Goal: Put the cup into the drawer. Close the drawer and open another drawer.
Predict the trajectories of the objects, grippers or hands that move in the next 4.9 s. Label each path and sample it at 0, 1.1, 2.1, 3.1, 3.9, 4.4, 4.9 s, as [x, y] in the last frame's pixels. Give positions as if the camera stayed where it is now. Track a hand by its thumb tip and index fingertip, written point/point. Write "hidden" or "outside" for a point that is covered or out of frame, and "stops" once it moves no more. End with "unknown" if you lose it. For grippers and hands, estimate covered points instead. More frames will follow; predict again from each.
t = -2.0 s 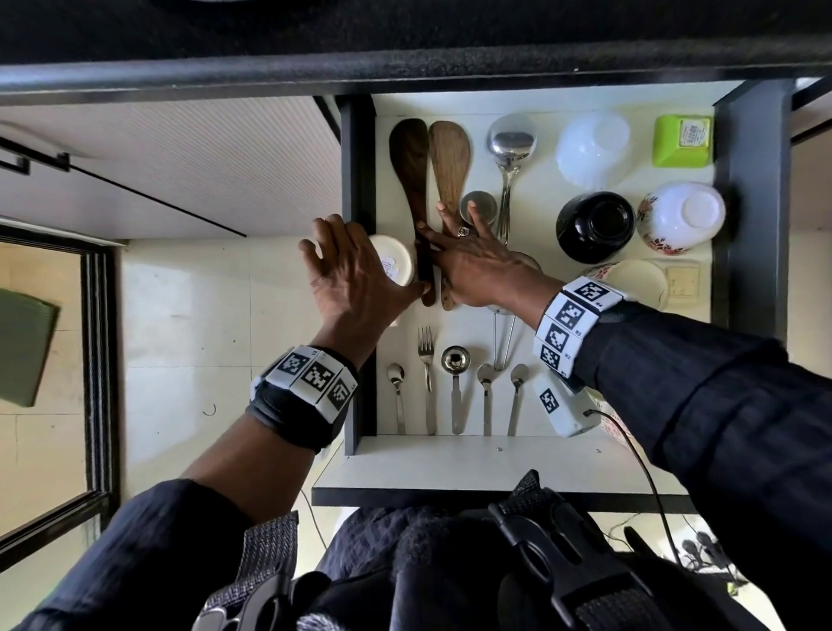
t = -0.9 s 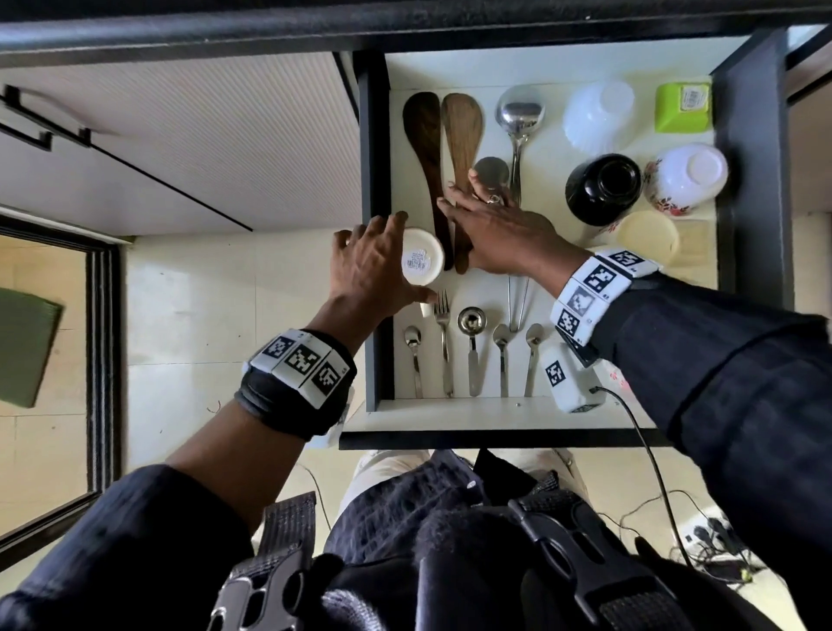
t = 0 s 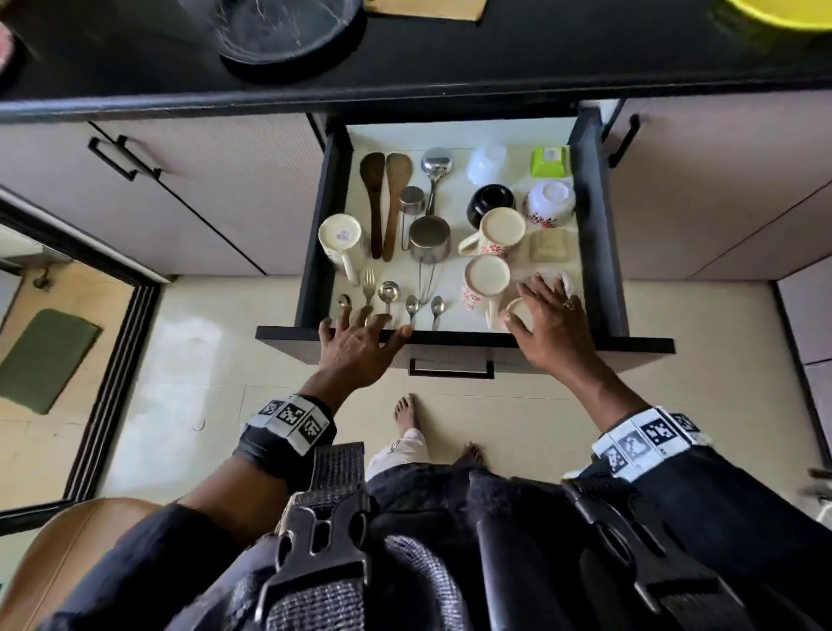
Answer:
drawer with cutlery and cups: [458, 241] [456, 196] [460, 156] stops
deep drawer with grey sides: hidden hidden [449, 136] [462, 206] [459, 239] [456, 275] [454, 276]
left hand: [407, 330]/[387, 320] [422, 259]/[395, 221] [419, 115]/[404, 57] [402, 103]/[405, 57] [395, 353]/[388, 303] [390, 426]/[387, 370] [389, 425]/[384, 364]
right hand: [503, 315]/[518, 291] [539, 236]/[567, 200] [513, 125]/[547, 78] [451, 242]/[457, 226] [507, 344]/[515, 295] [506, 414]/[518, 364] [499, 400]/[513, 357]

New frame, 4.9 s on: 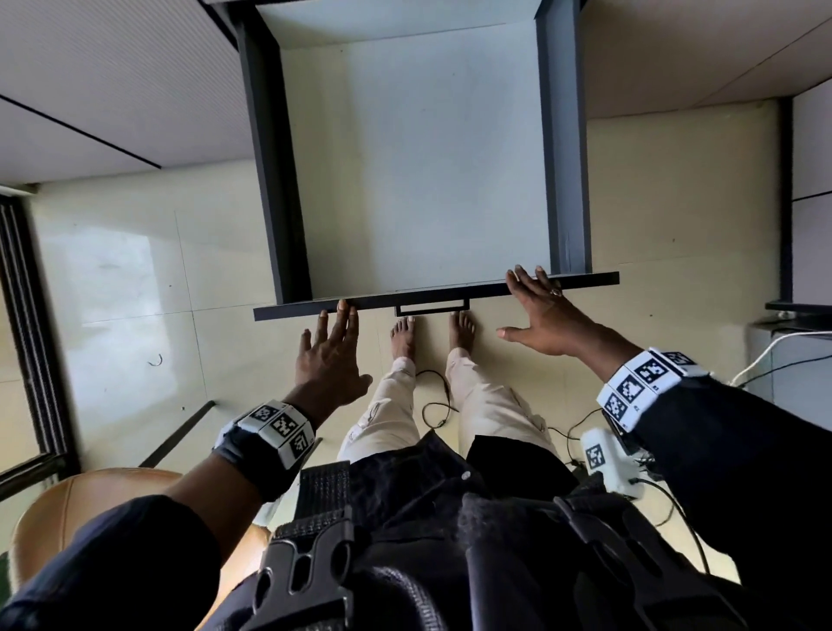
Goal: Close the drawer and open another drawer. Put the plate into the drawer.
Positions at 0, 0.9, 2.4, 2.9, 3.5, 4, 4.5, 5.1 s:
deep drawer with grey sides: [422, 163] [423, 156] [431, 179] stops
black marble-patterned plate: hidden hidden outside [283, 182] [379, 127] [363, 134] [285, 42] [285, 42]
left hand: [372, 379]/[351, 307] [382, 330]/[355, 306] outside [197, 201]/[210, 194] [272, 214]/[249, 155] [257, 231]/[261, 176] [178, 215]/[156, 157] outside
right hand: [498, 334]/[510, 274] [497, 307]/[492, 262] outside [387, 196]/[397, 152] [427, 163]/[446, 143] [408, 182]/[422, 173] [266, 90]/[265, 69] outside

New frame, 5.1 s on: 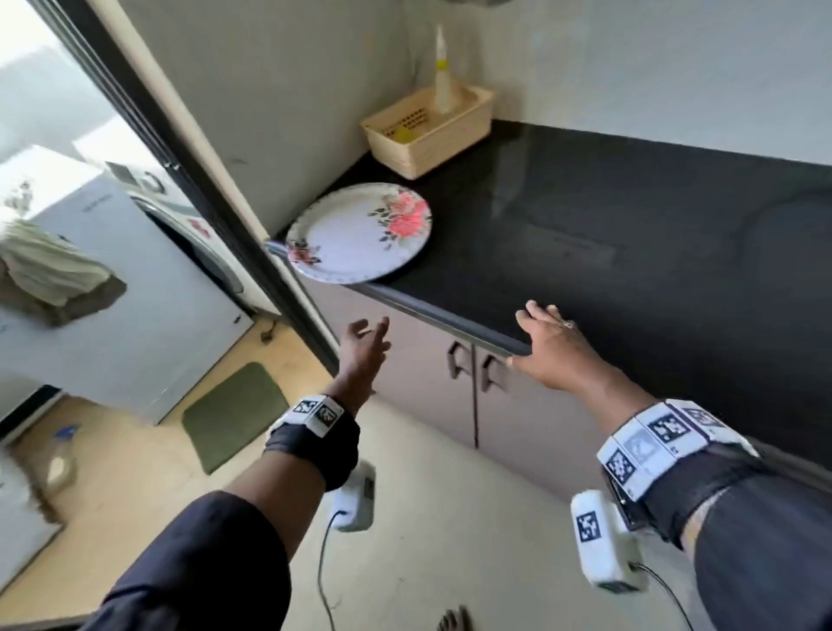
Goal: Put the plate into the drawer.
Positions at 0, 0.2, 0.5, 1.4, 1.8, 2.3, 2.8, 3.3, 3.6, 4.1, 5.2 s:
white plate with red roses: [359, 233] [359, 233] [361, 229] outside outside outside outside outside stops
left hand: [392, 323]/[379, 325] [345, 271]/[356, 283] [342, 260]/[341, 256] outside outside outside outside outside outside outside unknown
right hand: [515, 362]/[526, 319] [493, 345]/[516, 299] [494, 344]/[514, 296] outside outside outside outside outside outside unknown

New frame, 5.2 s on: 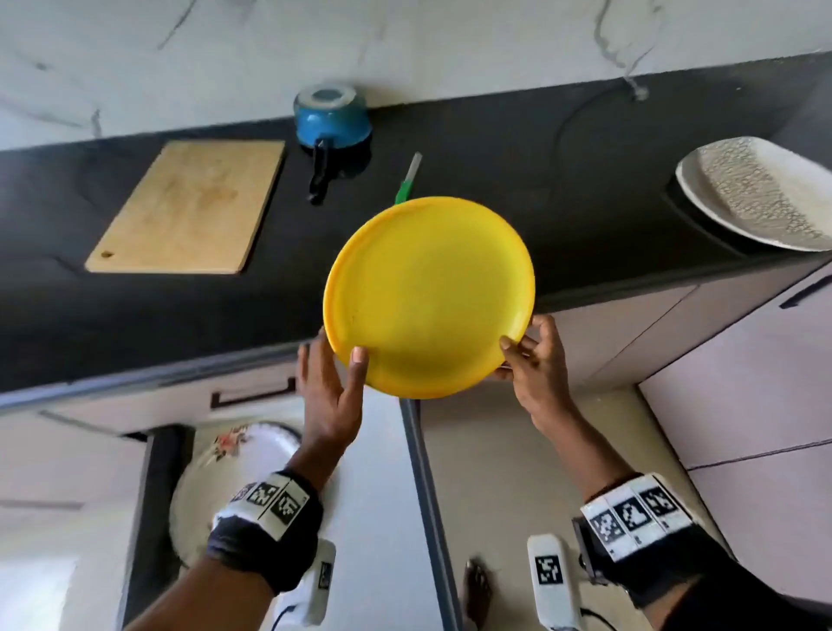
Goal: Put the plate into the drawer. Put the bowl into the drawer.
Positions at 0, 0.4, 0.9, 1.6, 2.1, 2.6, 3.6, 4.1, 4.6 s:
yellow plate: [429, 297] [279, 508] [266, 483] [209, 489] stops
squarish pebble-patterned plate: [761, 193] [761, 193] [761, 193] [761, 193] [761, 193] [781, 183] [484, 386] [271, 522] [259, 493]
left hand: [363, 339]/[361, 326] outside/[172, 594] outside [280, 514]/[296, 480] [599, 295]/[598, 258] [607, 297]/[615, 252] [395, 367]/[421, 380] [198, 599]/[197, 589] [199, 611]/[191, 593]
right hand: [508, 336]/[523, 321] [327, 490]/[327, 480] [287, 523]/[295, 509] [419, 411]/[417, 409] [717, 295]/[721, 299] [783, 223]/[777, 258] [582, 455]/[601, 437] [348, 536]/[349, 502] [301, 544]/[317, 515]

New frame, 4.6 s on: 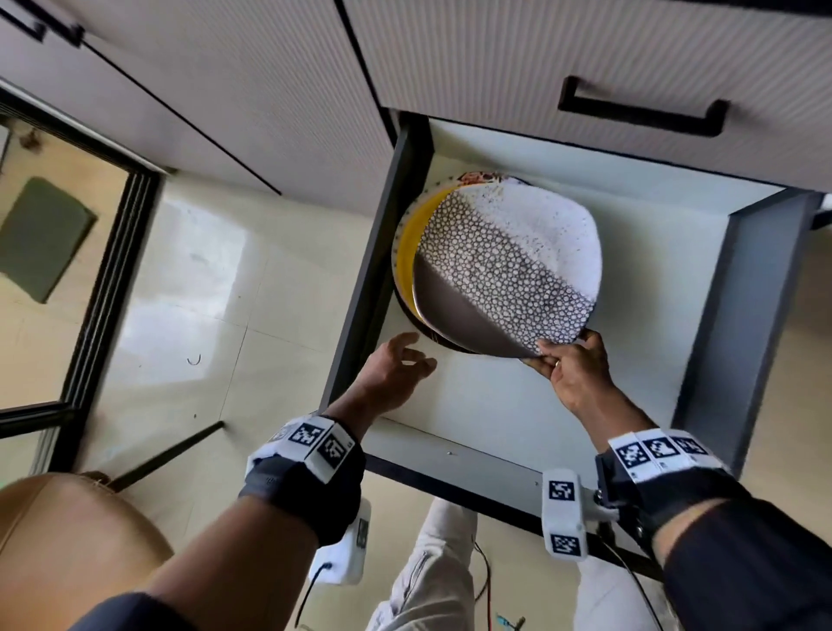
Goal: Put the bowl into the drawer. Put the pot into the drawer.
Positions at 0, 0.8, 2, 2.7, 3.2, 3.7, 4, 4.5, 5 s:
blue saucepan: outside outside outside hidden [540, 363] [447, 395] [463, 397] [534, 420] [645, 380]
left hand: [434, 359]/[417, 334] [521, 117]/[529, 103] outside outside [497, 292]/[506, 306] [434, 448]/[403, 396] [443, 457]/[403, 409] [461, 470]/[446, 430] [515, 429]/[510, 395]
right hand: [540, 348]/[566, 327] [724, 9]/outside outside unknown

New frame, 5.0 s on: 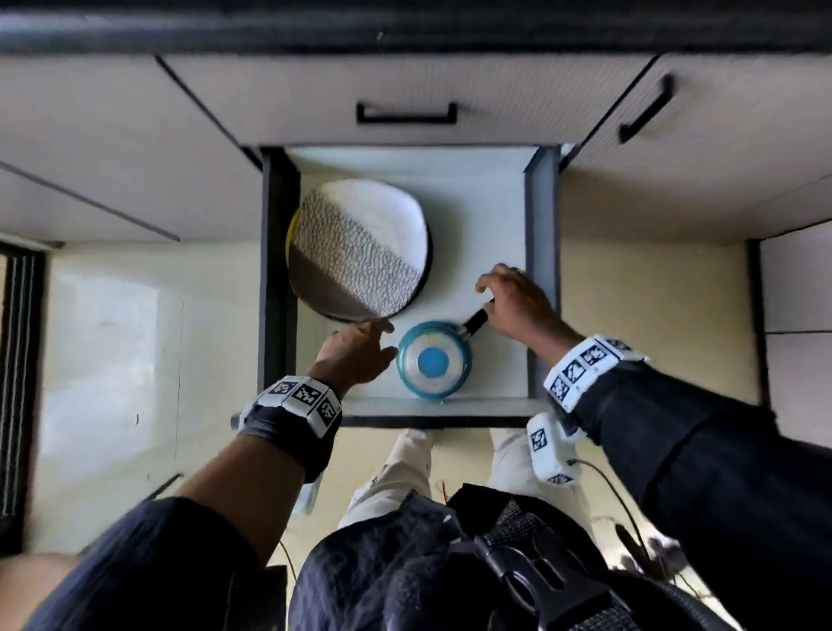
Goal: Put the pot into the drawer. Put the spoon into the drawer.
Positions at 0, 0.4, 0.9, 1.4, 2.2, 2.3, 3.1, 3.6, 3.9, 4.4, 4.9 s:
small steel spoon: outside outside outside outside outside outside outside outside [720, 100] [454, 246] [415, 337]
left hand: [396, 350]/[391, 331] [469, 180]/[480, 144] [566, 30]/outside outside outside outside outside outside [686, 108]/[661, 71] [450, 266]/[452, 269] [410, 351]/[413, 361]
right hand: [490, 302]/[478, 291] [559, 196]/[560, 169] [639, 55]/[647, 21] outside outside outside outside outside [702, 88]/[643, 58] [468, 220]/[453, 266] [414, 344]/[415, 342]

